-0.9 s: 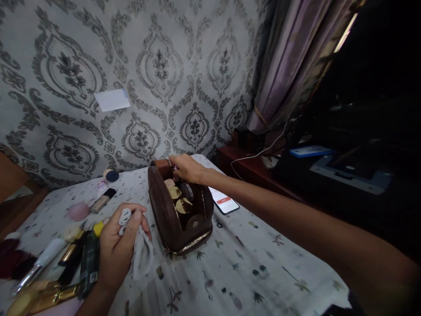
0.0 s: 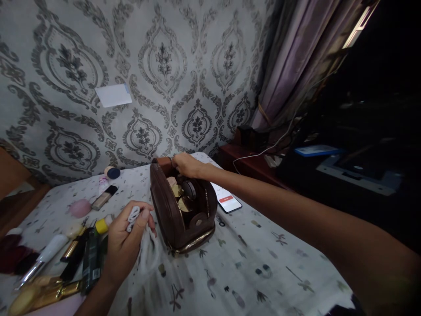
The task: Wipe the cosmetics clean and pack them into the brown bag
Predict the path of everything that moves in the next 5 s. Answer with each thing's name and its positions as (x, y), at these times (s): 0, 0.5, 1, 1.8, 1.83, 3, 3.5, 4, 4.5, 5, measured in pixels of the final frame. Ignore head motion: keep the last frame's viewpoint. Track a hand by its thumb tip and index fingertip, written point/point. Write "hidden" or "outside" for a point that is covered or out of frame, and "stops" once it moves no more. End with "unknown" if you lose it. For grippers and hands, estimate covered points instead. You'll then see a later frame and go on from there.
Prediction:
white wipe: (143, 239) (123, 231) (107, 255) (123, 250) (124, 251) hidden hidden (95, 214) (128, 254) (96, 262)
beige foundation bottle with black cap: (104, 197) (104, 197) (104, 197) (104, 197) (104, 197) (104, 197) (106, 196) (109, 203) (112, 235) (116, 287)
left hand: (147, 207)/(151, 211) (121, 205)/(130, 205) (105, 234)/(117, 234) (123, 250)/(130, 255) (123, 251)/(130, 256) (110, 223)/(118, 214) (110, 200)/(106, 196) (111, 210)/(108, 212) (120, 254)/(130, 240) (106, 250)/(114, 251)
right hand: (178, 168)/(175, 169) (128, 251)/(129, 248) (116, 275)/(101, 265) (128, 285)/(118, 296) (128, 285)/(119, 297) (130, 267)/(124, 279) (133, 267)/(125, 278) (126, 249)/(126, 234) (116, 282)/(123, 265) (110, 314)/(108, 289)

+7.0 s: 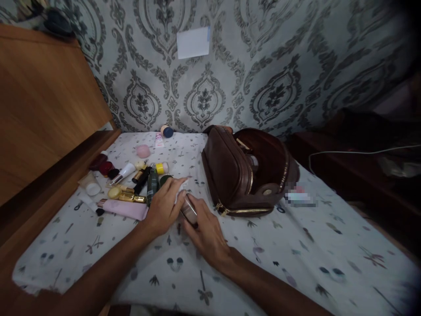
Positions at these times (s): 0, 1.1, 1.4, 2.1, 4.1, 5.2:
white wipe: (181, 190) (182, 191) (166, 187) (164, 187) hidden (199, 209)
beige foundation bottle with black cap: (188, 208) (190, 207) (185, 201) (190, 197) (191, 197) (192, 191)
left hand: (184, 191)/(189, 179) (185, 194)/(190, 181) (171, 177)/(178, 175) (177, 183)/(180, 176) unknown
right hand: (186, 217)/(185, 195) (186, 213)/(185, 193) (188, 210)/(185, 190) (192, 202)/(190, 191) (194, 192)/(188, 195) (194, 198)/(194, 194)

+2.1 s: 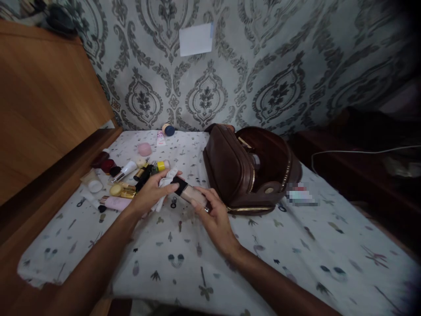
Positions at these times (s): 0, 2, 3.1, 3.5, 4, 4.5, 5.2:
white wipe: (165, 184) hidden (201, 207) (202, 210) (181, 196) (210, 217) (184, 196)
beige foundation bottle with black cap: (191, 195) (192, 195) (194, 188) (197, 188) (194, 205) (199, 191) (198, 207)
right hand: (193, 199)/(191, 188) (196, 190)/(189, 193) (195, 195)/(195, 192) (200, 189)/(197, 192) (195, 194)/(191, 195) (203, 187)/(197, 196) (196, 192)/(195, 196)

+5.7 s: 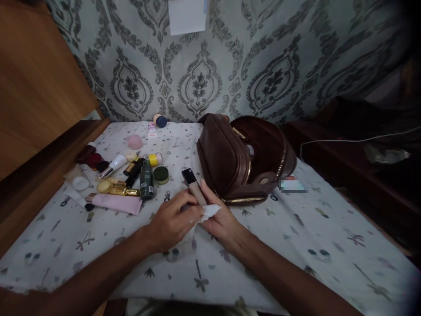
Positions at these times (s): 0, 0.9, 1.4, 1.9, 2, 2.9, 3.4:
white wipe: (207, 212) (184, 198) (192, 206) (198, 202) (207, 212) (182, 202) (172, 201)
beige foundation bottle with black cap: (195, 188) (192, 206) (197, 197) (196, 193) (195, 189) (190, 192) (184, 199)
left hand: (199, 213)/(205, 213) (180, 190)/(185, 187) (186, 197)/(191, 198) (192, 205)/(200, 198) (199, 215)/(209, 211) (179, 189)/(181, 191) (177, 179)/(179, 188)
right hand: (197, 179)/(191, 189) (188, 186)/(188, 192) (194, 180)/(193, 190) (194, 181)/(193, 189) (197, 180)/(193, 189) (192, 181)/(188, 184) (175, 208)/(178, 198)

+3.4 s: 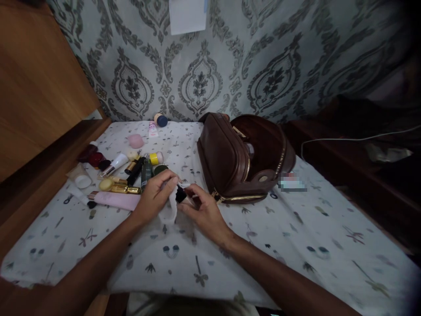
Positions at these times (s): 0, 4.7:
left hand: (178, 176)/(179, 185) (189, 194)/(187, 201)
right hand: (176, 204)/(179, 195) (261, 138)/(261, 145)

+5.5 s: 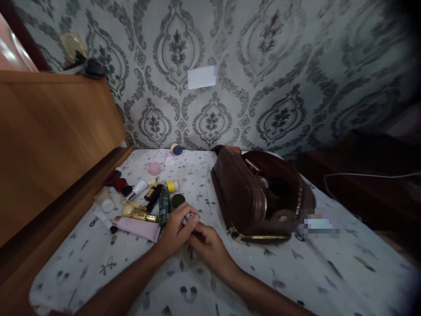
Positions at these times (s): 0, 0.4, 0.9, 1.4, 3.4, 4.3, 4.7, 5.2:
white wipe: (188, 218) (192, 220) hidden hidden hidden (208, 219) (181, 218) (186, 226)
amber bottle with white cap: (112, 178) (112, 178) (112, 178) (112, 178) hidden (210, 247) (193, 246) (195, 244)
left hand: (197, 214)/(198, 221) (198, 217)/(194, 228) (186, 206)/(176, 223) (190, 209)/(178, 225) unknown
right hand: (183, 233)/(182, 241) (187, 236)/(183, 232) (189, 232)/(187, 229) (190, 231)/(188, 229) (195, 228)/(188, 227) (201, 220)/(189, 223) (186, 269)/(182, 238) (191, 252)/(183, 237)

